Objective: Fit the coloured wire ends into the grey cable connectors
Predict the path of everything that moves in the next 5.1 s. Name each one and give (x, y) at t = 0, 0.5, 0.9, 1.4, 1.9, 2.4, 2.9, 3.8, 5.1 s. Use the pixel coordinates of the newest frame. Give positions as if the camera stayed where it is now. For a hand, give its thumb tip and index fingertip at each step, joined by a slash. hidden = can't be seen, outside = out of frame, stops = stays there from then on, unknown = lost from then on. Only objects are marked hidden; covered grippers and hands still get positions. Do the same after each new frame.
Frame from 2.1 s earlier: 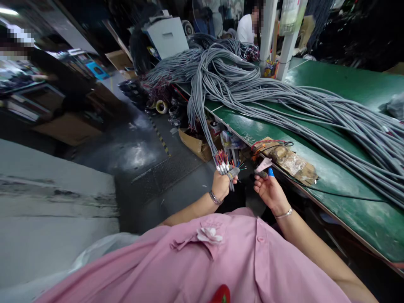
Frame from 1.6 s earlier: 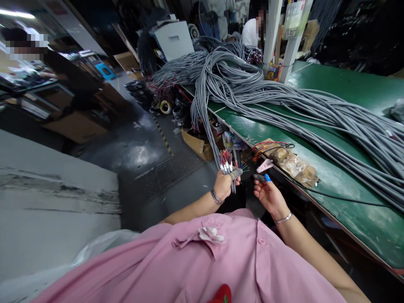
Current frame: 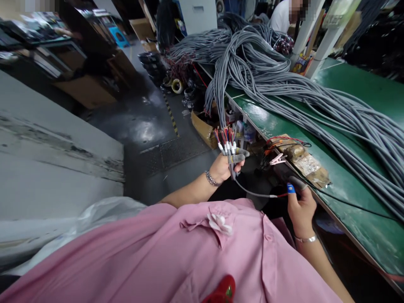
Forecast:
bunch of grey cables with coloured wire ends: (229, 151) (240, 162) (245, 164) (238, 155) (240, 156) (231, 143) (250, 159) stops
left hand: (244, 157)/(247, 155) (257, 177)/(262, 169) (261, 175)/(261, 165) (253, 175)/(256, 163) (249, 174)/(251, 161) (245, 147)/(247, 146) (266, 174)/(258, 178) (267, 174)/(262, 175) (268, 173)/(261, 177)
right hand: (291, 188)/(293, 180) (241, 191)/(240, 187) (242, 186)/(244, 188) (246, 185)/(245, 183) (256, 179)/(258, 183) (254, 189)/(256, 194) (268, 182)/(266, 177) (268, 170)/(268, 172) (270, 171)/(268, 171)

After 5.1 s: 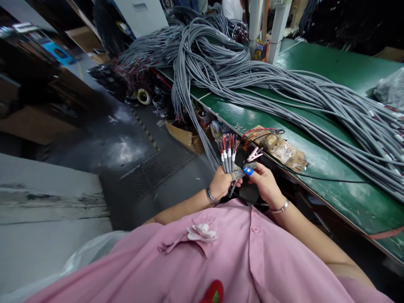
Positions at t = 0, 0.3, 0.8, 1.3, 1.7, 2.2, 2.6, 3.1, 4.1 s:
bunch of grey cables with coloured wire ends: (228, 162) (231, 163) (231, 163) (225, 162) (225, 162) (223, 161) (229, 155) (233, 154) (228, 156)
right hand: (247, 169)/(246, 169) (247, 169)/(247, 172) (246, 169)/(246, 172) (246, 171)/(245, 171) (247, 170)/(247, 171) (246, 172)/(246, 173) (265, 156)/(254, 162) (264, 150)/(255, 155) (263, 151)/(254, 155)

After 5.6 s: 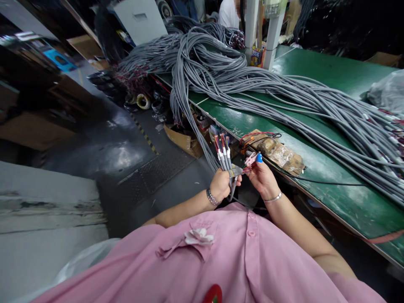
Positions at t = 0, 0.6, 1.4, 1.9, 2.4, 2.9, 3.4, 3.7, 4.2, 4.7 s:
bunch of grey cables with coloured wire ends: (225, 160) (221, 163) (222, 163) (233, 171) (225, 167) (228, 169) (222, 164) (226, 160) (231, 158) (225, 163)
left hand: (241, 170)/(240, 171) (239, 171)/(238, 173) (240, 172)/(239, 173) (248, 184)/(245, 186) (243, 176)/(240, 177) (244, 179)/(242, 183) (238, 172)/(235, 176) (242, 169)/(241, 173) (246, 171)/(242, 175) (241, 173)/(239, 176)
right hand: (257, 156)/(252, 158) (259, 156)/(252, 159) (261, 157)/(249, 163) (243, 177)/(245, 179) (247, 179)/(245, 174) (242, 174)/(242, 176) (247, 171)/(245, 172) (260, 156)/(250, 162) (259, 152)/(251, 160) (264, 156)/(252, 160)

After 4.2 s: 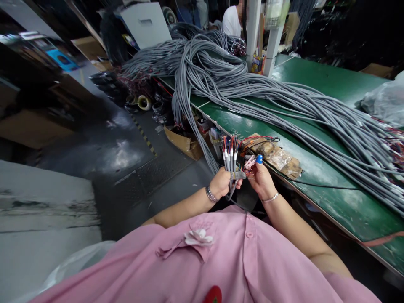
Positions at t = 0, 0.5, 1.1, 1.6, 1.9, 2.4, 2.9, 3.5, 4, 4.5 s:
bunch of grey cables with coloured wire ends: (230, 161) (225, 165) (222, 163) (225, 164) (224, 168) (230, 172) (224, 169) (227, 163) (221, 165) (224, 161)
left hand: (245, 173)/(241, 178) (241, 175)/(239, 178) (240, 172)/(240, 175) (242, 172)/(240, 177) (241, 177)/(238, 179) (245, 183)/(242, 187) (241, 178)/(238, 181) (244, 172)/(242, 175) (239, 175)/(238, 177) (241, 171)/(240, 173)
right hand: (258, 155)/(250, 163) (262, 159)/(251, 163) (260, 160)/(252, 163) (259, 157)/(251, 162) (252, 168)/(246, 172) (245, 175)/(243, 178) (248, 173)/(248, 175) (257, 157)/(251, 163) (262, 158)/(252, 164) (258, 159)/(249, 162)

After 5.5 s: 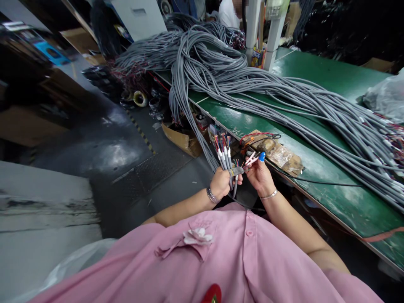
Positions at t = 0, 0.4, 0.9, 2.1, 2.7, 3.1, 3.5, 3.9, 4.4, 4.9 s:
bunch of grey cables with coloured wire ends: (225, 158) (221, 163) (227, 170) (226, 160) (221, 163) (225, 160) (227, 161) (219, 161) (223, 160) (223, 166)
left hand: (241, 169)/(239, 171) (239, 172)/(237, 174) (243, 180)/(240, 183) (244, 168)/(242, 173) (240, 172)/(239, 177) (243, 168)/(242, 173) (244, 169)/(241, 173) (239, 168)/(237, 171) (242, 166)/(240, 171) (242, 174)/(239, 178)
right hand: (260, 154)/(252, 159) (262, 160)/(249, 165) (243, 175)/(243, 177) (261, 155)/(254, 159) (262, 156)/(253, 161) (259, 156)/(253, 160) (259, 157)/(252, 160) (258, 154)/(252, 159) (257, 156)/(253, 160) (252, 164)/(247, 171)

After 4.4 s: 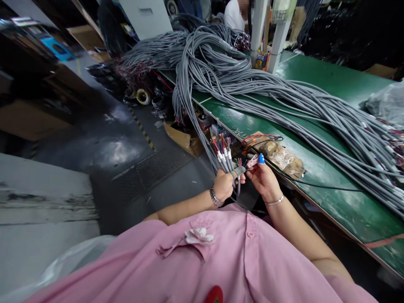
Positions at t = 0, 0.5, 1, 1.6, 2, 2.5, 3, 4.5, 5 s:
bunch of grey cables with coloured wire ends: (225, 161) (225, 166) (237, 173) (228, 170) (224, 166) (223, 161) (230, 160) (229, 162) (226, 166)
left hand: (244, 167)/(242, 172) (244, 175)/(240, 179) (249, 186)/(245, 189) (244, 177)/(241, 180) (241, 175)/(240, 178) (241, 170)/(240, 173) (247, 170)/(244, 174) (245, 170)/(243, 175) (242, 174)/(241, 178)
right hand: (259, 157)/(254, 161) (254, 165)/(248, 172) (244, 178)/(245, 179) (244, 176)/(245, 178) (241, 172)/(244, 173) (260, 160)/(252, 163) (259, 157)/(253, 163) (259, 158)/(255, 162) (266, 160)/(258, 165)

